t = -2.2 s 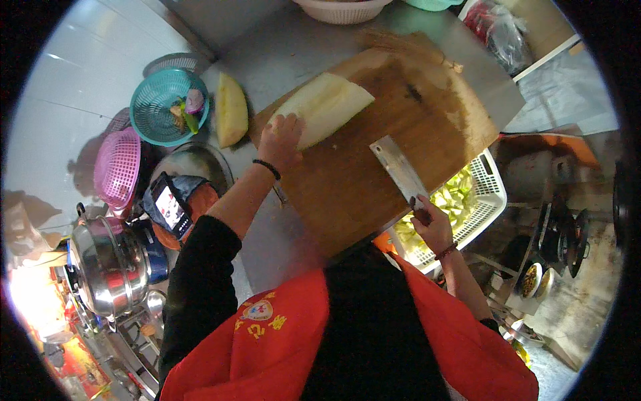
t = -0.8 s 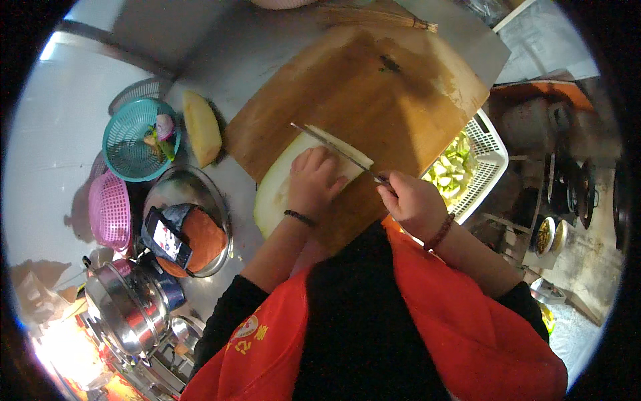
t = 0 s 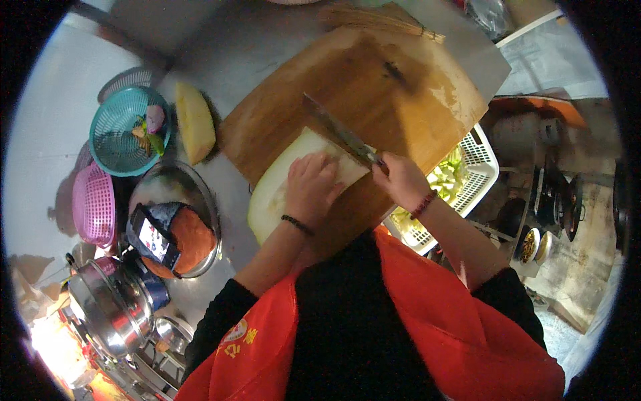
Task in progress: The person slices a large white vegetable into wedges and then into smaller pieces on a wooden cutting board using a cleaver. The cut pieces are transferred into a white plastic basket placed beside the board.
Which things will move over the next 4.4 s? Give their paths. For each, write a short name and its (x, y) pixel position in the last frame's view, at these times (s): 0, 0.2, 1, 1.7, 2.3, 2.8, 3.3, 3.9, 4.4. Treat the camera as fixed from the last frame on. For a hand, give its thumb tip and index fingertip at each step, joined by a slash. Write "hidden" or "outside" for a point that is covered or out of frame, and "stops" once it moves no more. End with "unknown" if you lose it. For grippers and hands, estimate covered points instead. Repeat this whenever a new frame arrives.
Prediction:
steel cleaver: (340, 132) (336, 148) (336, 130) (331, 149) (329, 136) (329, 148) (319, 144) (330, 149) (319, 143)
left hand: (340, 187)/(336, 166) (339, 185)/(334, 168) (337, 182)/(333, 167) (337, 179)/(330, 168) (332, 184)/(331, 170) (328, 183)/(321, 173) (333, 186)/(330, 172) stops
right hand: (374, 167)/(384, 170) (381, 190)/(394, 193) (371, 166)/(382, 169) (382, 186)/(395, 186) (365, 169)/(373, 170) (378, 191)/(388, 192) (357, 174)/(364, 174) (374, 185)/(387, 187) (351, 174)/(360, 174)

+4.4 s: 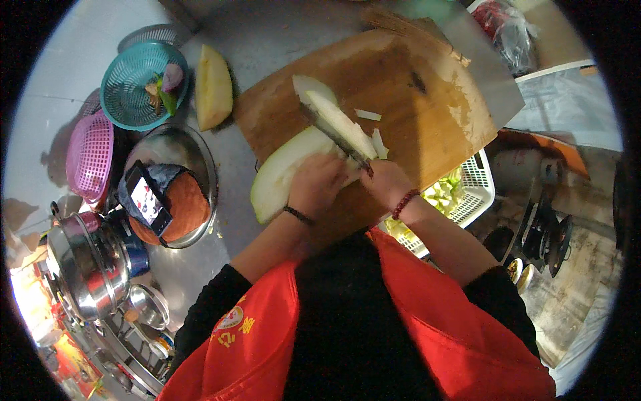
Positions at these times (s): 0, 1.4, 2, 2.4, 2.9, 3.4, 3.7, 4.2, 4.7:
steel cleaver: (335, 134) (366, 128) (335, 144) (329, 137) (341, 124) (330, 141) (330, 129) (333, 146) (324, 129)
large white winter melon wedge: (295, 172) (313, 163) (307, 169) (306, 167) (305, 169) stops
left hand: (343, 178)/(342, 167) (298, 209)/(298, 169) (298, 213)/(297, 169) (298, 215)/(299, 168) (297, 207)/(273, 166) stops
right hand: (360, 170)/(369, 172) (400, 176)/(407, 181) (378, 189)/(387, 191) (361, 171)/(369, 172) (382, 170)/(388, 171) (367, 179)/(375, 181) (357, 162)/(367, 166) (373, 183)/(382, 183) (360, 170)/(369, 171)

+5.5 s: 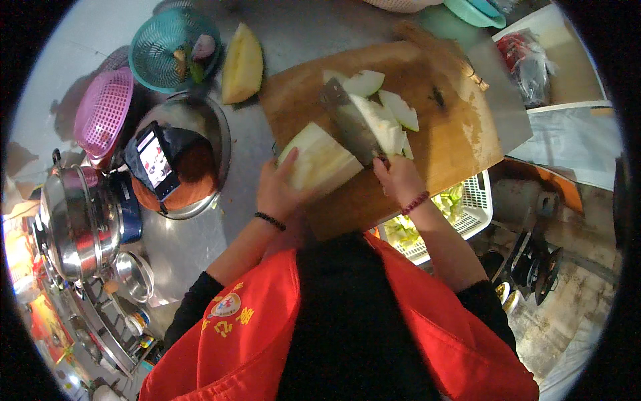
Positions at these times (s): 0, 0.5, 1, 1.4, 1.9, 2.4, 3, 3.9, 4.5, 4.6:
steel cleaver: (351, 122) (350, 135) (333, 130) (347, 117) (346, 128) (344, 118) (332, 128) (326, 125) (331, 139) (323, 131)
winter melon slice with green rind: hidden hidden hidden hidden hidden (346, 78) (315, 33) stops
left hand: (314, 192)/(292, 150) (318, 189)/(296, 147) (319, 190)/(293, 150) (320, 181)/(292, 145) stops
right hand: (373, 160)/(380, 169) (386, 176)/(394, 182) (360, 162)/(370, 165) (372, 157)/(381, 166) (383, 172)/(393, 176) (371, 154)/(378, 160) (359, 164)/(369, 168) (351, 159)/(360, 163) (364, 177)/(373, 180) (351, 165)/(359, 168)

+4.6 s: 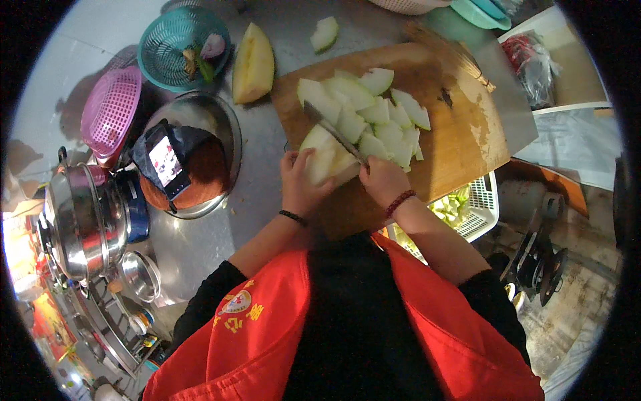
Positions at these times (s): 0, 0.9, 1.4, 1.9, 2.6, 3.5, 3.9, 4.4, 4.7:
steel cleaver: (335, 131) (325, 134) (363, 125) (410, 149) (422, 168) (345, 154) (371, 132) (327, 164) (313, 177)
large white winter melon wedge: (327, 159) (321, 161) (314, 158) (309, 115) (429, 80) stops
winter melon slice with a brown blemish: hidden hidden (387, 118) (414, 164) (412, 176) (333, 178) (330, 196) stops
left hand: (329, 179)/(312, 151) (333, 180)/(311, 153) (310, 169)/(296, 148) (300, 122)/(300, 105) (422, 105)/(425, 82) (311, 175)/(296, 165) (311, 186)/(307, 177) (313, 196)/(301, 188) (314, 195)/(303, 190)
right hand: (362, 165)/(370, 169) (354, 166)/(361, 169) (381, 168)/(383, 173) (420, 205)/(428, 191) (421, 215)/(433, 203) (376, 193)/(377, 176) (396, 185)/(404, 166) (358, 202)/(358, 199) (341, 206)/(344, 199)

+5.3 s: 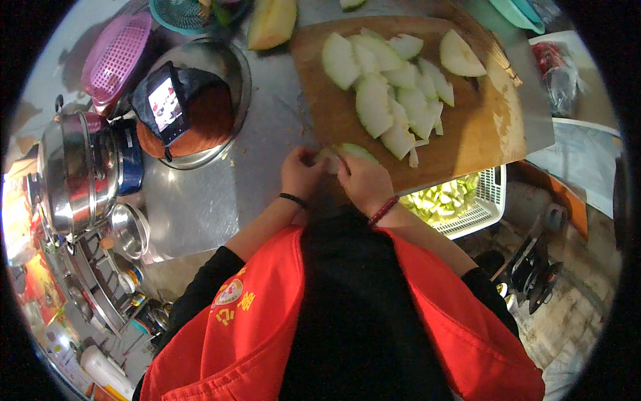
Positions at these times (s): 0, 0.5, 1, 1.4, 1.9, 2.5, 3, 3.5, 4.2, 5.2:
steel cleaver: (322, 135) (352, 109) (346, 109) (351, 111) (369, 100) (393, 139) (363, 150) (344, 160) (353, 158) (372, 181)
winter melon slice with a brown blemish: (344, 157) (340, 161) (339, 159) (345, 165) (344, 162) (344, 161) (341, 167) (343, 165) (344, 161) (359, 146)
left hand: (324, 158)/(314, 155) (325, 160)/(312, 156) (329, 158)/(319, 144) (337, 153)/(333, 146) (278, 136)/(272, 127) (321, 167)/(318, 147) (318, 173)/(309, 164) (318, 170)/(312, 162) (319, 173)/(318, 155) (358, 176)/(361, 143)
right hand: (340, 162)/(343, 157) (366, 157)/(367, 162) (359, 153)/(364, 159) (361, 156)/(363, 157) (374, 154)/(372, 158) (403, 193)/(402, 194) (383, 194)/(384, 186) (373, 200)/(374, 196) (377, 204)/(379, 202) (373, 219)/(368, 229)

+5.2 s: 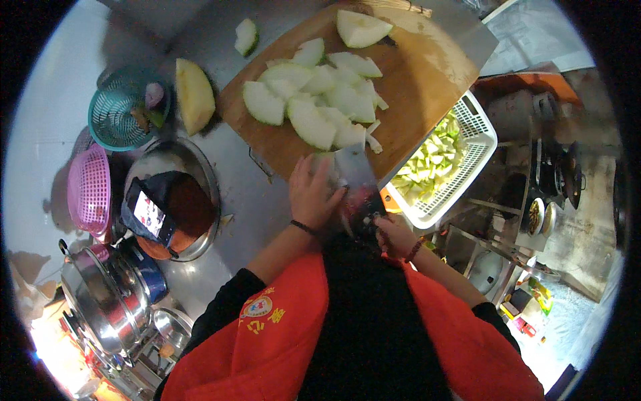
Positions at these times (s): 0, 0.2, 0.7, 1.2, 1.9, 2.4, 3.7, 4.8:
steel cleaver: (356, 185) (341, 181) (406, 183) (480, 184) (436, 119) (416, 71) (403, 96) (346, 159)
winter melon slice with a brown blemish: (322, 163) (322, 161) (400, 147) hidden hidden hidden hidden hidden
winter melon slice with green rind: (246, 36) (246, 36) (246, 36) (246, 36) (246, 36) (249, 32) (327, 157) (334, 173)
left hand: (339, 189)/(324, 160) (337, 185)/(320, 158) (406, 177)/(404, 150) (421, 156)/(429, 134) (373, 137)/(377, 131) (261, 45)/(242, 38) (319, 169)/(310, 157) (314, 178)/(316, 164)
right hand: (375, 218)/(376, 229) (357, 222)/(360, 232) (416, 227)/(413, 234) (473, 224)/(469, 231) (445, 163)/(446, 159) (423, 111)/(428, 104) (423, 156)/(421, 132) (393, 192)/(381, 176)

